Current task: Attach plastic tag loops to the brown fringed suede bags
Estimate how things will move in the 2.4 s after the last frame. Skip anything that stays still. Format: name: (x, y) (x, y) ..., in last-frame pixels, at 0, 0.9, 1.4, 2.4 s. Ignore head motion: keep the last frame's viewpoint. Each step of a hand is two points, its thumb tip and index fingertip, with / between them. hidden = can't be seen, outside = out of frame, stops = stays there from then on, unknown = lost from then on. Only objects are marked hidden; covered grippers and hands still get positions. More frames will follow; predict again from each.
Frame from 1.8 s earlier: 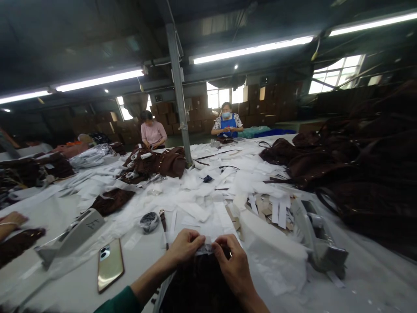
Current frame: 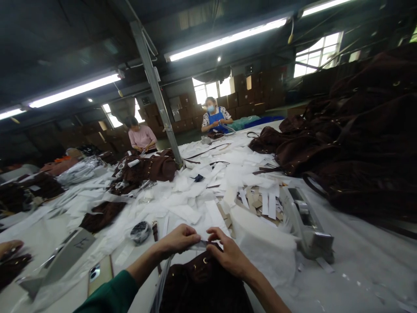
brown fringed suede bag: (203, 285) (193, 294) (194, 304) (203, 294)
plastic-wrapped shoulder strap: (166, 268) (164, 281) (169, 292) (194, 253)
left hand: (204, 235)/(193, 244) (205, 253)/(199, 255) (216, 259)/(208, 257) (175, 278)/(187, 295)
right hand: (208, 246)/(208, 239) (214, 260)/(209, 243) (218, 257)/(217, 234) (214, 241)/(216, 240)

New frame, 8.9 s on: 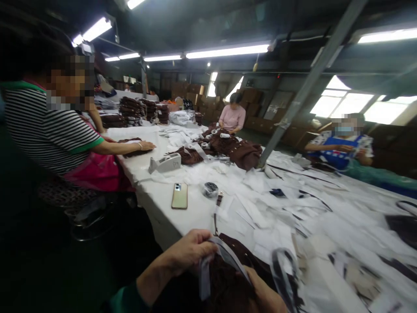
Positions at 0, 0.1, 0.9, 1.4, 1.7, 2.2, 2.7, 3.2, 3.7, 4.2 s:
plastic-wrapped shoulder strap: (222, 250) (224, 261) (233, 291) (235, 280) (230, 281) (231, 296) (238, 290) (239, 284) (242, 280) (247, 274)
left hand: (223, 245)/(219, 253) (218, 231)/(214, 241) (239, 311)/(241, 293) (235, 262)/(238, 294) (229, 252)/(225, 270) (243, 271)/(231, 284) (243, 252)/(241, 262) (238, 245)/(240, 260) (236, 240)/(241, 256) (244, 231)/(248, 246)

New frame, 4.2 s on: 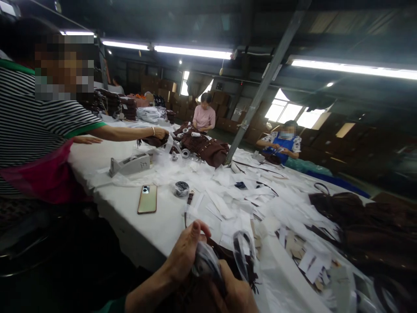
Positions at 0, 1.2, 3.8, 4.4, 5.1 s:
plastic-wrapped shoulder strap: (207, 264) (212, 264) (216, 265) (161, 202) (211, 236)
left hand: (203, 224)/(209, 237) (205, 218)/(207, 234) (232, 268)/(231, 260) (163, 179)/(161, 177) (221, 213)/(215, 214)
right hand: (207, 274)/(209, 272) (208, 276)/(212, 263) unknown

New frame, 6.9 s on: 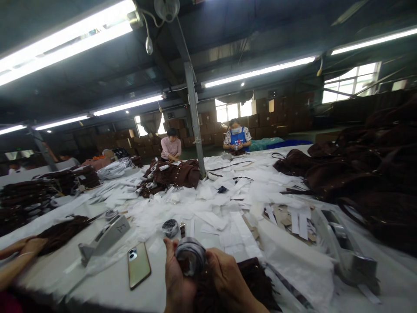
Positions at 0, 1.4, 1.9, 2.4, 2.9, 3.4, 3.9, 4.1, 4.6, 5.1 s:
plastic-wrapped shoulder strap: (190, 258) (206, 267) (204, 261) (209, 249) (214, 243) (228, 246) (230, 247) (229, 245) (231, 246) (224, 243)
left hand: (172, 233)/(179, 242) (217, 277)/(213, 258) (184, 235)/(190, 244) (192, 221)/(195, 230) (204, 218)/(204, 224) (218, 221)/(222, 226) (235, 225)/(232, 230) (222, 218)/(223, 224) (231, 222)/(230, 225) (219, 219)/(216, 221)
right hand: (208, 250)/(203, 267) (212, 275)/(211, 265) (204, 268)/(208, 265) (210, 253)/(214, 256) (219, 253)/(221, 251) (226, 251)/(229, 249) (226, 248)/(231, 248) (229, 246)/(232, 248) (229, 245)/(235, 244) (245, 224)/(251, 243)

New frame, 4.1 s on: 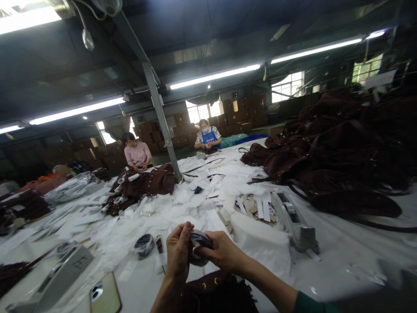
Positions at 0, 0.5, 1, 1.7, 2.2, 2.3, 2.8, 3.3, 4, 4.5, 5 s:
plastic-wrapped shoulder strap: (199, 247) (202, 247) (196, 246) (199, 246) (194, 241) (192, 239) (205, 252) (208, 265) (205, 261) hidden hidden
left hand: (189, 221)/(192, 226) (199, 222)/(200, 225) (189, 221)/(187, 224) (202, 226)/(202, 227) (176, 219)/(179, 229) (173, 218)/(179, 226) (207, 246)/(210, 252) (209, 261)/(212, 263) (205, 263)/(208, 267) unknown
right hand: (198, 248)/(202, 249) (199, 247)/(206, 243) (214, 220)/(222, 237) (201, 230)/(204, 236) (195, 240)/(197, 236) (194, 242)/(199, 240) (204, 253)/(211, 247) (212, 265)/(213, 254) (263, 214)/(267, 215) (266, 210)/(266, 214) (250, 209)/(251, 211)

